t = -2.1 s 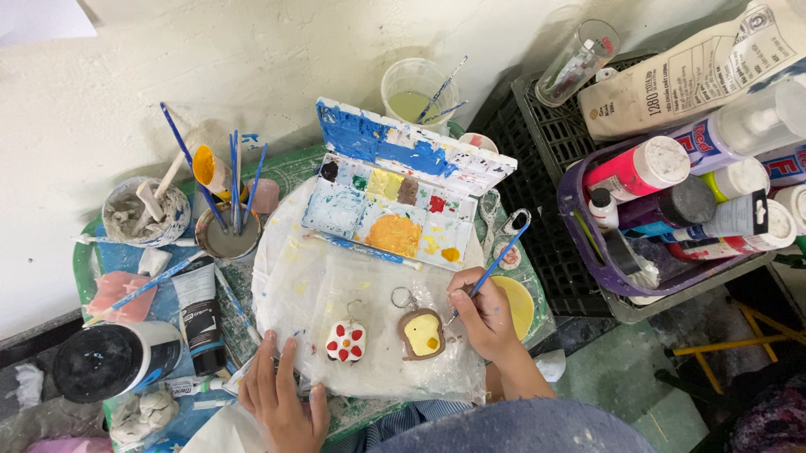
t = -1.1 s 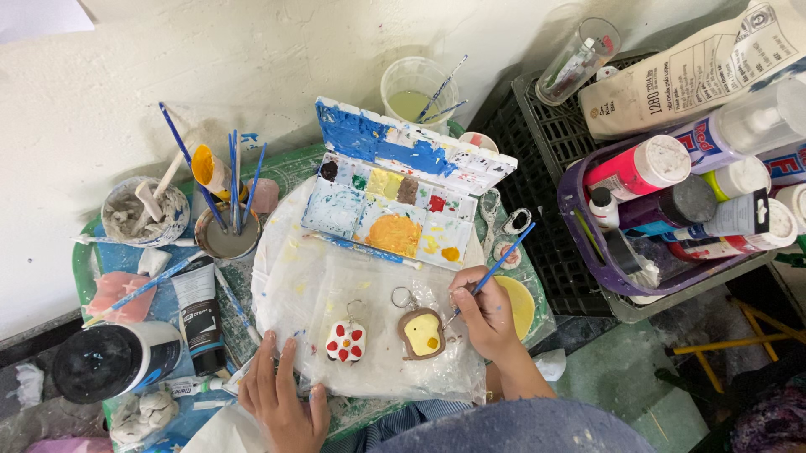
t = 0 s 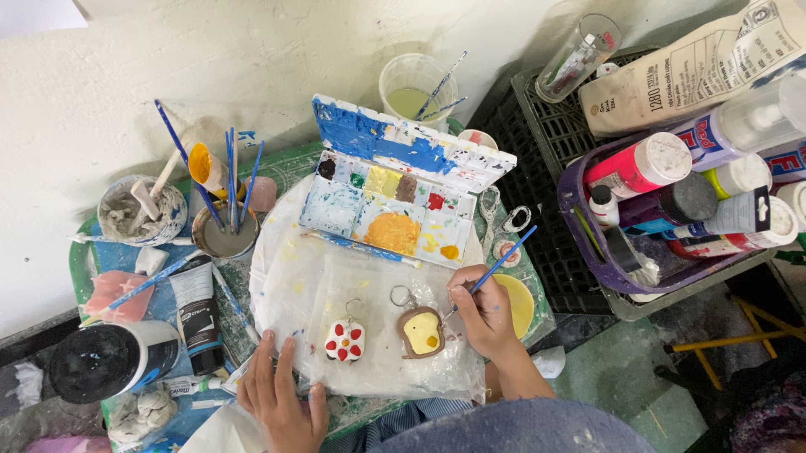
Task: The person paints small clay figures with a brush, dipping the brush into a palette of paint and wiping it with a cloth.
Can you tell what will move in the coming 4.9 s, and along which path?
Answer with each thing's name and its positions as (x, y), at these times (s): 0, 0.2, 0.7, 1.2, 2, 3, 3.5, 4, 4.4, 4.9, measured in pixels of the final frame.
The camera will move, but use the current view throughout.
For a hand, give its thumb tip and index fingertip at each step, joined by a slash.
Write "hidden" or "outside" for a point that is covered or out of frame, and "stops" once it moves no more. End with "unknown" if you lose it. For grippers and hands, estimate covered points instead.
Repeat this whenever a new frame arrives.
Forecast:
thin blue paintbrush: (494, 269) (496, 270) (504, 272) (507, 295) (549, 324) (504, 363) (517, 342) (515, 339) (524, 338) (532, 338)
round white turntable: (364, 282) (364, 282) (364, 282) (364, 282) (364, 282) (380, 270) (381, 284) stops
folding paint palette: (399, 186) (399, 186) (399, 186) (399, 186) (399, 186) (356, 184) (325, 197) stops
toast-shaped clay keychain: (421, 332) (421, 332) (421, 332) (421, 332) (421, 332) (448, 289) (454, 273) stops
strawberry cake clay keychain: (345, 341) (345, 341) (345, 341) (345, 341) (345, 341) (391, 328) (412, 333) stops
left hand: (316, 378)/(286, 343) (317, 378)/(286, 344) (316, 379)/(285, 344) (317, 379)/(285, 343) (324, 415)/(302, 389) (418, 401)/(415, 381) (391, 391)/(380, 371) stops
right hand: (456, 289)/(453, 287) (459, 287)/(457, 285) (467, 286)/(464, 284) (476, 311)/(467, 308) (516, 316)/(515, 313) (471, 347)/(484, 339) (483, 316)/(494, 314) (484, 315)/(493, 314) (486, 311)/(495, 310) (490, 311)/(498, 309)

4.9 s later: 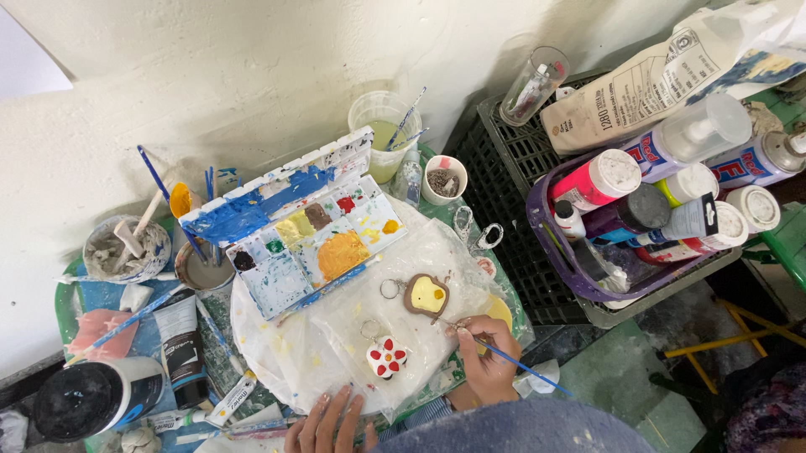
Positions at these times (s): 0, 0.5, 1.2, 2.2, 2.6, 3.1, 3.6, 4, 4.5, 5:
thin blue paintbrush: (504, 356) (498, 382) (500, 374) (496, 404) (523, 381) (514, 386) (490, 364) (490, 357) (452, 368) (418, 378)
folding paint palette: (297, 226) (323, 218) (394, 222) (419, 239) (420, 234) (420, 234) (420, 234) (420, 234) (437, 269) (436, 295)
toast-shaped clay keychain: (426, 296) (424, 313) (380, 366) (350, 382) (345, 378) (345, 378) (345, 378) (345, 378) (317, 366) (298, 359)
strawberry cake clay keychain: (387, 357) (369, 362) (306, 352) (284, 347) (279, 342) (279, 342) (279, 342) (279, 342) (278, 303) (282, 283)
left hand: (366, 419)/(357, 400) (341, 423)/(327, 394) (336, 424)/(313, 400) (330, 419)/(276, 397) (312, 417)/(286, 392) (314, 419)/(289, 394) (317, 411)/(292, 392) (328, 412)/(303, 398) (304, 437)/(297, 413) (311, 421)/(280, 401)
right hand: (463, 331)/(471, 329) (464, 358)/(468, 360) (453, 361)/(456, 362) (470, 423)/(468, 377) (505, 368)/(502, 360) (489, 371)/(493, 362) (470, 377)/(475, 357) (491, 366)/(484, 347) (469, 370)/(465, 357) (438, 388)/(428, 376)

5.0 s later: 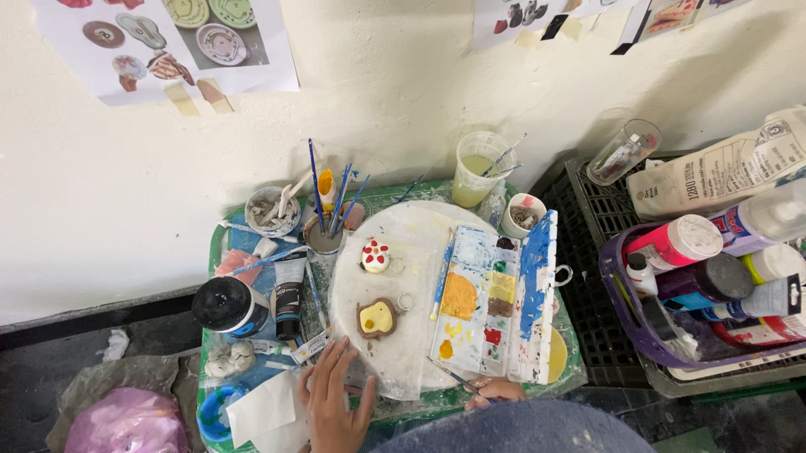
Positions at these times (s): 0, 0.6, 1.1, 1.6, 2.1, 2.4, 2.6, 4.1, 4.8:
thin blue paintbrush: (463, 383) (449, 368) (450, 370) (455, 369) (456, 370) (455, 369) (456, 369) (472, 370) (461, 400)
folding paint palette: (499, 299) (494, 292) (494, 292) (494, 292) (494, 292) (494, 292) (494, 292) (497, 283) (492, 267)
toast-shaped clay keychain: (375, 318) (376, 322) (376, 322) (376, 322) (376, 322) (376, 322) (376, 322) (382, 328) (390, 336)
strawberry cake clay keychain: (375, 255) (372, 260) (372, 260) (372, 260) (372, 260) (372, 260) (372, 260) (368, 267) (364, 280)
left hand: (370, 380)/(351, 352) (381, 383)/(366, 349) (384, 386)/(368, 350) (382, 386)/(368, 351) (383, 386)/(368, 352) (383, 387)/(368, 352) (383, 388)/(369, 353) (374, 388)/(357, 358) (368, 395)/(349, 361)
right hand: (481, 397)/(473, 384) (434, 357)/(428, 353) (440, 357)/(433, 351) (439, 356)/(434, 347) (438, 355)/(434, 348) (439, 355)/(435, 347) (440, 355)/(436, 346) (457, 357)/(451, 351) (443, 384)/(449, 384)

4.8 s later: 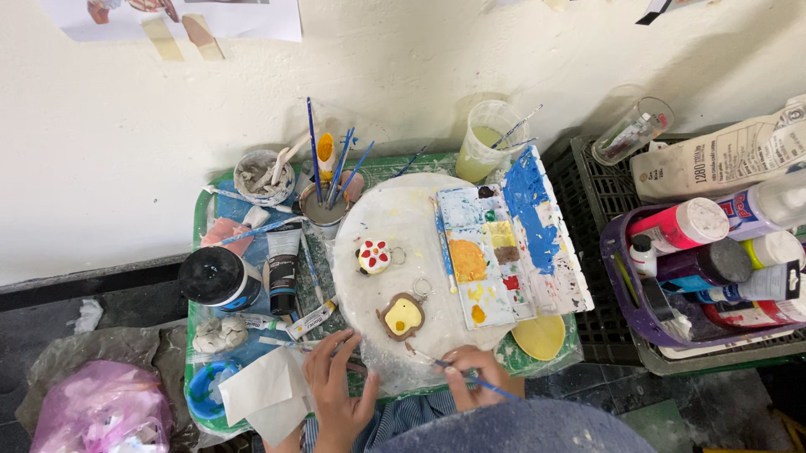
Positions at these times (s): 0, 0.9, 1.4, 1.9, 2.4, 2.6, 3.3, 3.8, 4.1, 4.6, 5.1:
thin blue paintbrush: (470, 379) (563, 368) (521, 367) (497, 376) (396, 378) (388, 378) (345, 161) (348, 160) (335, 156) (342, 160) (349, 181)
folding paint palette: (509, 244) (461, 184) stops
toast-shaped clay keychain: (402, 316) (464, 307) stops
strawberry cake clay keychain: (374, 255) (401, 301) stops
white tissue: (268, 391) (268, 391) (282, 387) (310, 388) (300, 396) (298, 391) (313, 384) (313, 381) (319, 375) (312, 379) (313, 383)
left hand: (374, 374)/(354, 339) (307, 398)/(309, 398) (273, 413)/(258, 423) (310, 402)/(310, 399) (279, 408)/(271, 391) (270, 410)/(274, 388) (284, 394)/(285, 384) (285, 396)/(289, 380) (288, 393)/(292, 384) (282, 395)/(287, 382) (269, 398)/(282, 384)
right hand: (451, 363)/(458, 363) (534, 348)/(536, 342) (512, 364)/(508, 355) (477, 366)/(481, 362) (370, 383)/(368, 378) (361, 382)/(359, 375) (327, 180)/(338, 179) (317, 182)/(332, 183) (317, 154)/(325, 158) (329, 158)/(335, 161) (335, 180)/(343, 179)

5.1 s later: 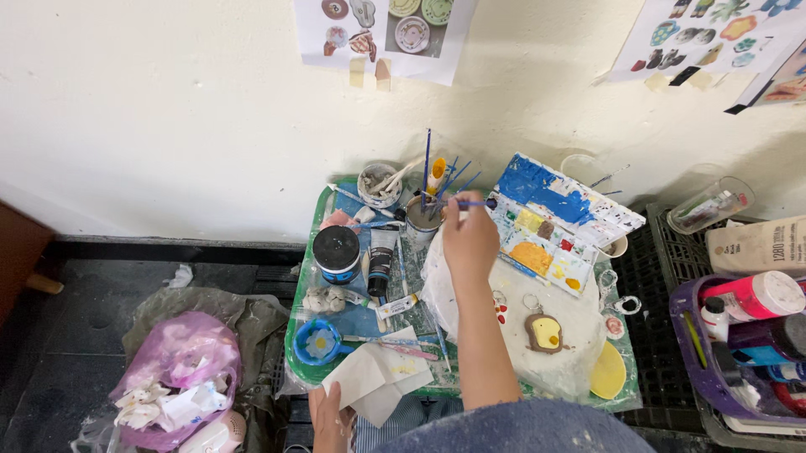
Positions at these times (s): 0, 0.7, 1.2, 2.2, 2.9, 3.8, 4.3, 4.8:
thin blue paintbrush: (461, 204) (417, 408) (422, 425) (425, 423) (497, 228) (417, 187) hidden hidden
white tissue: (377, 377) (377, 370) (395, 368) (394, 369) stops
pale wooden paintbrush: hidden hidden hidden hidden hidden hidden (482, 215) (453, 280)
left hand: (333, 382)/(341, 374) (327, 386)/(338, 369) (361, 388)/(371, 384) (358, 391)/(366, 388) (326, 387)/(311, 364) (334, 381)/(319, 367) (356, 378)/(345, 361) (433, 321)/(428, 300)
right hand: (450, 201)/(455, 202) (410, 405)/(409, 398) (407, 421)/(406, 412) (407, 423)/(411, 414) (512, 229)/(511, 222) (425, 195)/(428, 189) (505, 182)/(502, 175) (477, 251)/(478, 251)

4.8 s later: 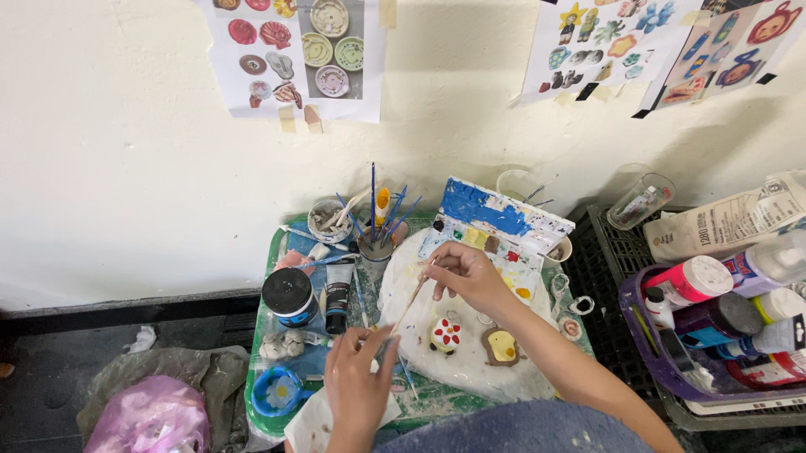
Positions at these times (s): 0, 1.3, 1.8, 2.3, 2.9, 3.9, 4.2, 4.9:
white tissue: (321, 422) (321, 422) (321, 422) (342, 414) (348, 401) (368, 387) (374, 390) (397, 390)
pale wooden paintbrush: (411, 302) (344, 241) (330, 236) stops
blue flat paintbrush: (393, 214) (412, 183) (427, 203) (468, 398) (410, 399) (409, 415) (433, 412) (617, 311)
left hand: (395, 344)/(388, 325) (347, 246)/(349, 220) (372, 359)/(363, 330) (324, 439)/(297, 418) (341, 434)/(325, 419) (362, 416)/(345, 390) (362, 419)/(353, 390) (375, 378)/(366, 359)
right hand: (431, 271)/(432, 270) (427, 161)/(431, 157) (431, 195)/(427, 190) (474, 388)/(468, 386) (431, 396)/(424, 394) (427, 424)/(422, 422) (447, 406)/(437, 400) (607, 302)/(605, 303)

